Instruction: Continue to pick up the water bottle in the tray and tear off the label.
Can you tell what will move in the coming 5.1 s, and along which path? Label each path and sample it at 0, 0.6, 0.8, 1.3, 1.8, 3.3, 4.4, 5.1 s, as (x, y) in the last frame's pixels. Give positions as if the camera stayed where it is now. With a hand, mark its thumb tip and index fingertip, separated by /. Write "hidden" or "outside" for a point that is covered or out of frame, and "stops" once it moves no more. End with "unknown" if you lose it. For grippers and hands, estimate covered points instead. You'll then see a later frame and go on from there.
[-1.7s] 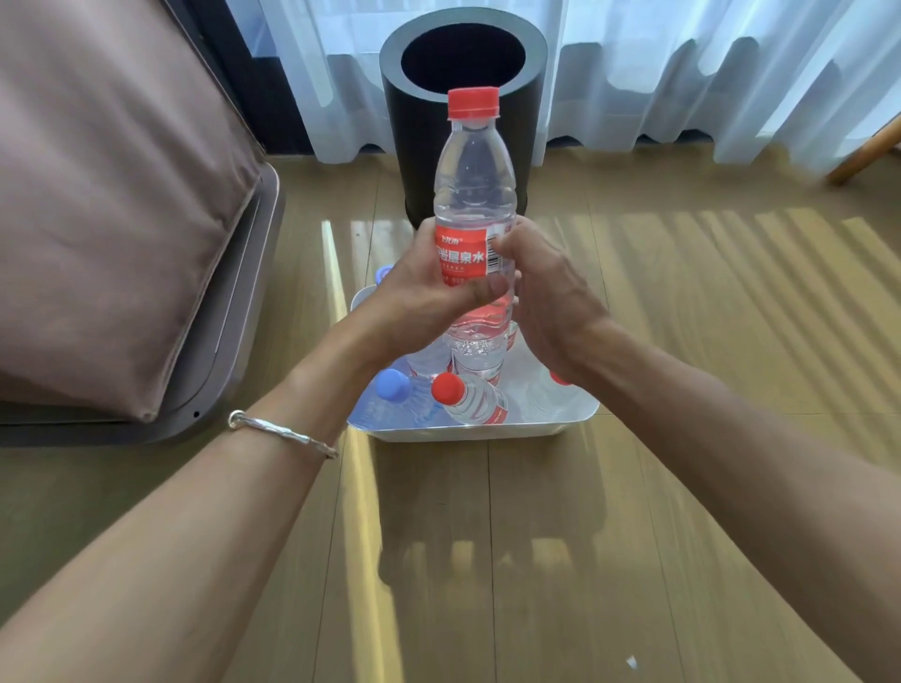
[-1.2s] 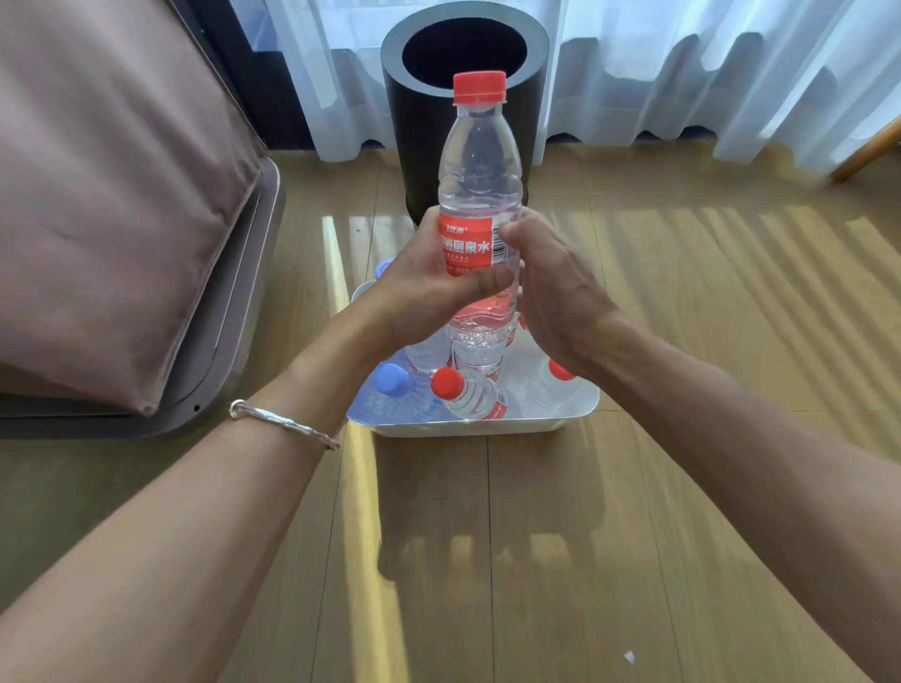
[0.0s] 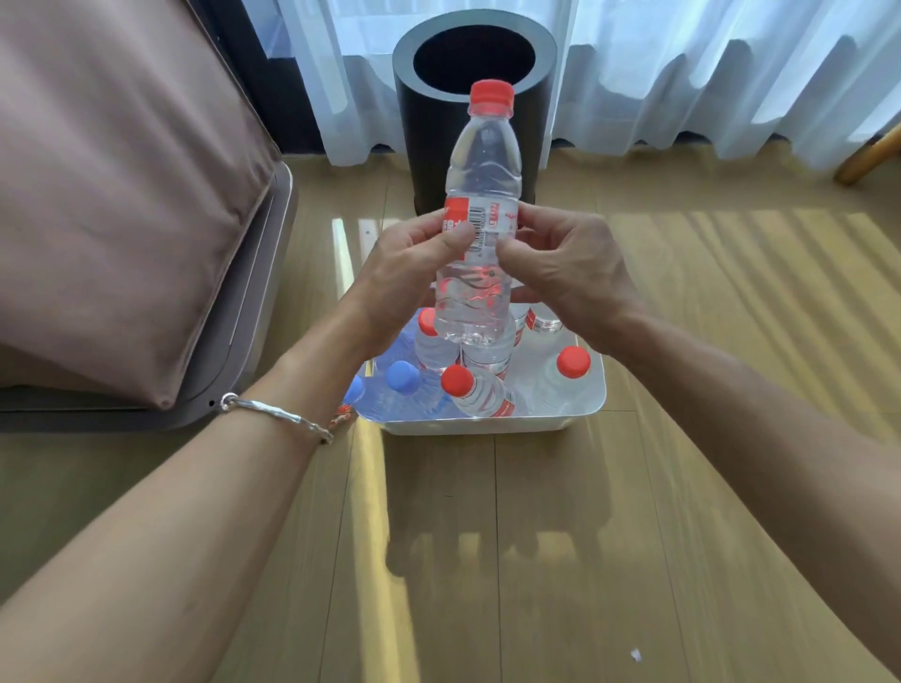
clear water bottle with red cap: (480, 220) (488, 240) (487, 240) (482, 251) (482, 255) (500, 232) (479, 216) (471, 222)
red and white plastic bottle label: (479, 228) (487, 244) (485, 243) (482, 262) (481, 272) (503, 265) (488, 239) (478, 242)
left hand: (472, 225)/(490, 223) (497, 242)/(503, 231) (496, 244)/(488, 226) (502, 237)/(486, 235) (505, 245)/(490, 231) (503, 192)/(503, 206) (462, 216)/(444, 147) (466, 241)/(431, 160)
right hand: (495, 240)/(477, 212) (508, 253)/(495, 215) (490, 248)/(482, 226) (490, 266)/(490, 233) (501, 239)/(487, 242) (509, 234)/(495, 218) (448, 269)/(466, 216) (444, 273)/(455, 213)

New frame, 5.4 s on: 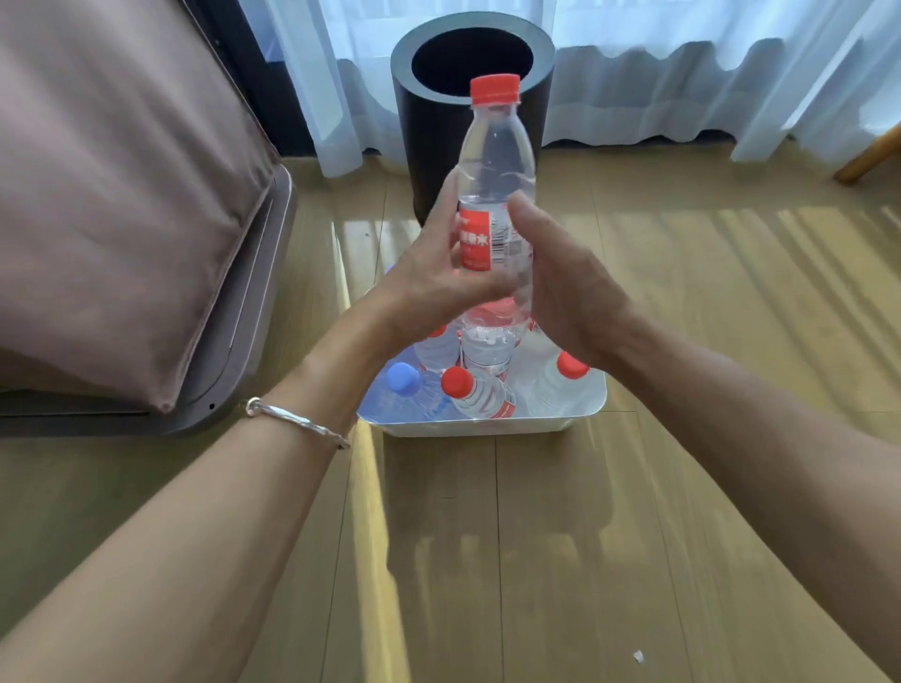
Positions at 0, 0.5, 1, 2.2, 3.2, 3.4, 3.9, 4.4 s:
clear water bottle with red cap: (494, 214) (481, 207) (474, 194) (481, 159) (464, 167) (465, 166) (474, 186) (454, 171)
red and white plastic bottle label: (489, 239) (477, 227) (471, 224) (483, 190) (514, 207) (505, 192) (479, 207) (537, 196)
left hand: (516, 284)/(499, 189) (520, 262)/(427, 152) (517, 254)/(426, 135) (508, 238)/(434, 122) (498, 164)/(466, 156) (484, 176)/(477, 153) (481, 180)/(483, 163) (508, 162)/(448, 146)
right hand: (499, 201)/(457, 217) (493, 202)/(501, 221) (490, 213)/(490, 233) (523, 197)/(550, 209) (517, 215)/(503, 241) (512, 209)/(487, 227) (465, 237)/(462, 202) (503, 177)/(489, 254)

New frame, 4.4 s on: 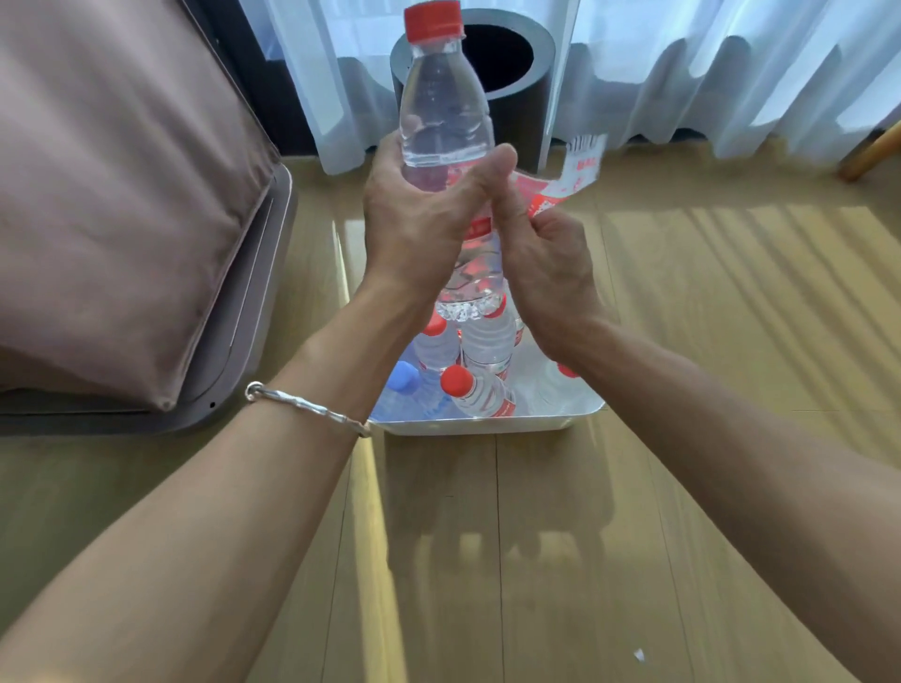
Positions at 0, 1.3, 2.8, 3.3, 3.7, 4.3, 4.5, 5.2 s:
clear water bottle with red cap: (452, 169) (472, 162) (568, 209) (551, 217) (555, 198) (513, 213) (523, 212) (570, 295)
red and white plastic bottle label: (535, 193) (464, 225) (478, 271) (461, 357) (403, 316) (317, 368) (359, 431) (359, 431)
left hand: (506, 159)/(447, 144) (495, 131)/(500, 122) (455, 252)/(488, 265) (491, 332)/(498, 353) (434, 265)/(443, 288) (304, 340)/(313, 342) (313, 324)/(325, 326) (442, 252)/(443, 246)
right hand: (502, 175)/(488, 252) (521, 216)/(519, 183) (576, 166)/(554, 165) (524, 193)/(556, 173) (527, 170)/(571, 145) (503, 183)/(548, 152) (516, 179)/(556, 154) (546, 294)/(588, 254)

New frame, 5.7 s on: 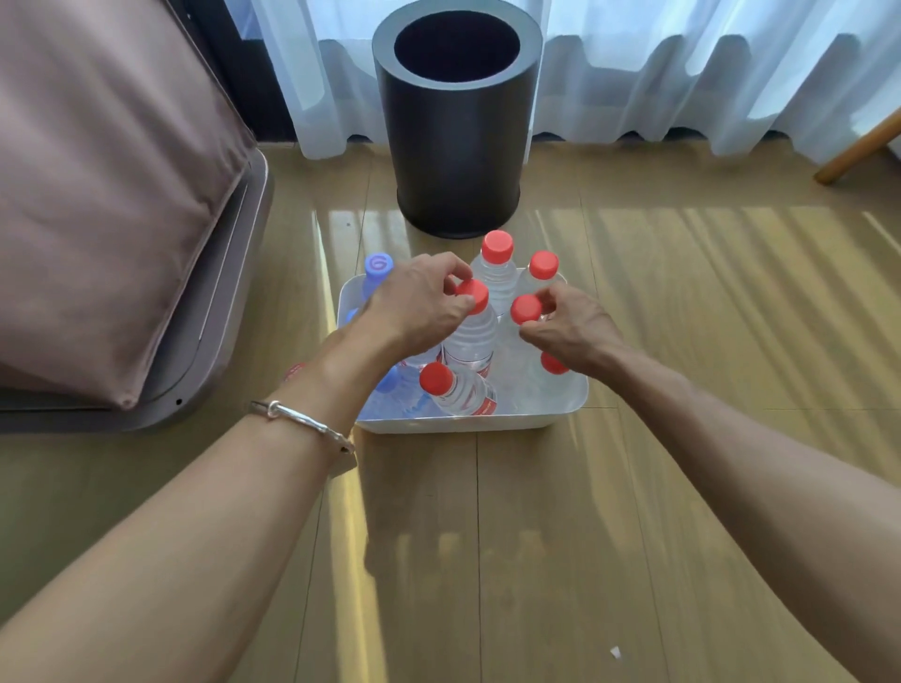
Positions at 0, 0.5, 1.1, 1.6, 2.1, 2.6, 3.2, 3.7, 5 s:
clear water bottle with red cap and red label: (538, 283) (543, 301) (528, 163) (489, 152) (484, 175) (484, 175) (473, 189) (474, 192) (498, 223)
left hand: (478, 289)/(470, 272) (469, 297)/(469, 261) (549, 242)/(519, 172) (505, 170)/(492, 171) (489, 181)/(487, 157) (501, 181)/(488, 154) (494, 216)/(488, 173) (493, 238)/(486, 146) (529, 278)/(462, 138)
right hand: (521, 321)/(529, 303) (539, 282)/(546, 267) outside (507, 142)/(461, 184) (492, 174)/(452, 199) (493, 193)/(447, 201) (483, 181)/(450, 212) (487, 169)/(464, 182) (507, 219)/(505, 207)

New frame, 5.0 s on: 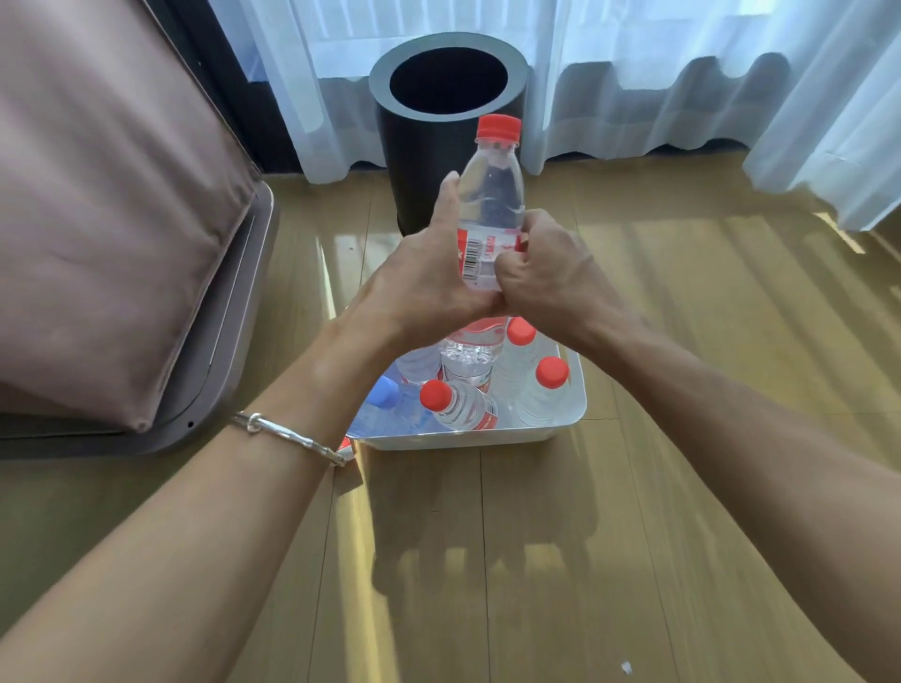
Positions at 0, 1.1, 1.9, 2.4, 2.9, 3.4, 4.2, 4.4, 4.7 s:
clear water bottle with red cap and red label: (486, 246) (486, 243) (497, 228) (502, 222) (494, 206) (484, 214) (475, 209) (466, 214) (460, 218)
left hand: (520, 296)/(451, 168) (509, 303)/(458, 159) (526, 274)/(443, 139) (530, 271)/(445, 137) (509, 248)/(445, 108) (492, 186)/(439, 127) (479, 217)/(429, 140) (471, 203)/(408, 158) (466, 205)/(390, 162)
right hand: (497, 241)/(495, 229) (491, 229)/(483, 240) (501, 237)/(479, 215) (509, 242)/(487, 198) (485, 244)/(472, 183) (502, 182)/(459, 181) (487, 172)/(457, 169) (472, 192)/(450, 182) (463, 193)/(443, 177)

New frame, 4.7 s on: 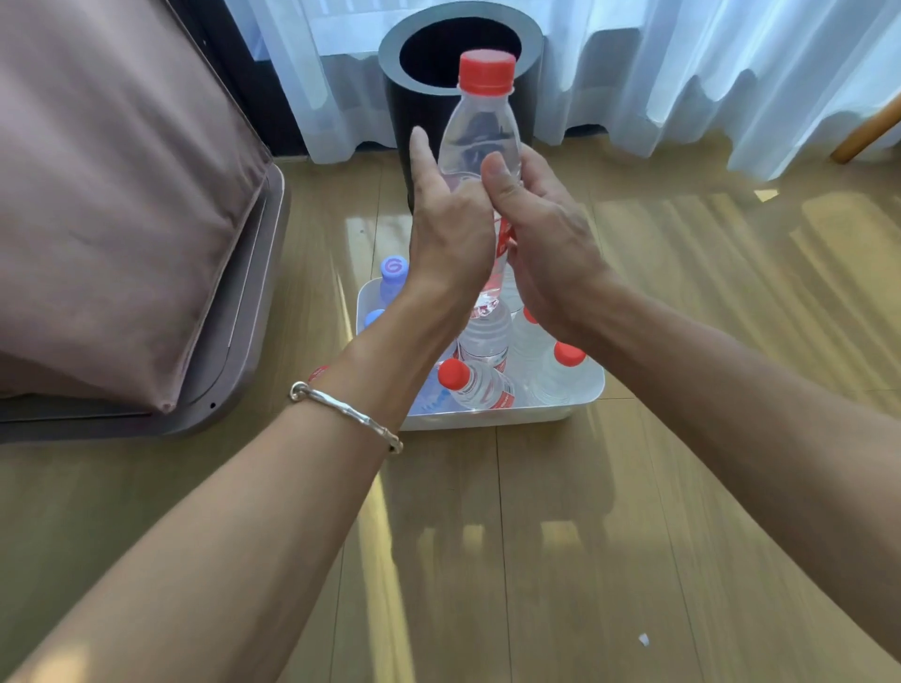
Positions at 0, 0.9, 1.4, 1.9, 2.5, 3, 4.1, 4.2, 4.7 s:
clear water bottle with red cap and red label: (480, 190) (501, 195) (507, 189) (480, 200) (512, 178) (481, 186) (518, 174) (526, 175) (460, 194)
left hand: (488, 176)/(407, 135) (502, 161)/(444, 149) (512, 173)/(509, 175) (475, 175)/(474, 176) (515, 217)/(508, 155) (526, 249)/(425, 127) (528, 242)/(468, 75) (535, 238)/(480, 67) (510, 154)/(481, 147)
right hand: (485, 164)/(464, 147) (512, 134)/(496, 154) (516, 147)/(516, 158) (469, 164)/(486, 153) (511, 94)/(496, 154) (487, 163)/(461, 140) (520, 181)/(519, 127) (532, 182)/(530, 130) (469, 198)/(467, 169)

